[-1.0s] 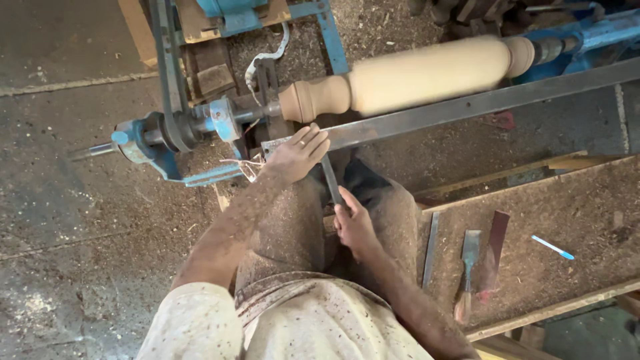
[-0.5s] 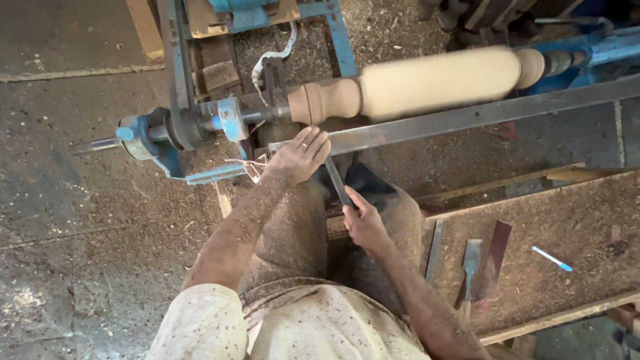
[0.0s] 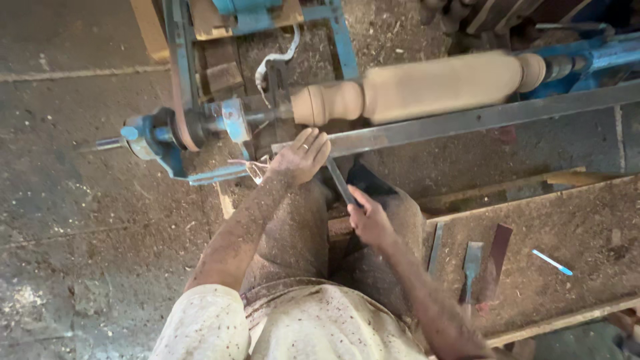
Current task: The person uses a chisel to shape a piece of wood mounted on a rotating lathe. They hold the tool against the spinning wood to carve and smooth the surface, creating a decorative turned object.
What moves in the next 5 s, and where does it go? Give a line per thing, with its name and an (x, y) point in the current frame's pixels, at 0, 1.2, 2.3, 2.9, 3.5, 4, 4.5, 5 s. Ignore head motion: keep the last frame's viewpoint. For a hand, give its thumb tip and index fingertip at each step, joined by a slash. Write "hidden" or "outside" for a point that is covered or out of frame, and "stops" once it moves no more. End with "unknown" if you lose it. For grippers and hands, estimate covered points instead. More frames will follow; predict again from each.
dark steel turning chisel: (339, 182) (331, 186) (391, 265) (406, 250) hidden hidden hidden hidden
narrow shiny flat chisel: (435, 252) (435, 252) (435, 252) (428, 264) (445, 264) (356, 174) (356, 165) (356, 166)
left hand: (326, 154)/(330, 136) (324, 158)/(336, 137) (305, 132)/(274, 115) (315, 184)/(306, 164) (280, 182)/(275, 168) (332, 169)/(359, 154) (332, 164)/(348, 142) (332, 160)/(345, 143)
right hand: (345, 205)/(344, 184) (331, 210)/(333, 192) (387, 298)/(401, 284) (403, 288)/(410, 287) (443, 282)/(435, 293) (365, 200)/(365, 209) (364, 198)/(361, 181) (363, 197)/(362, 180)

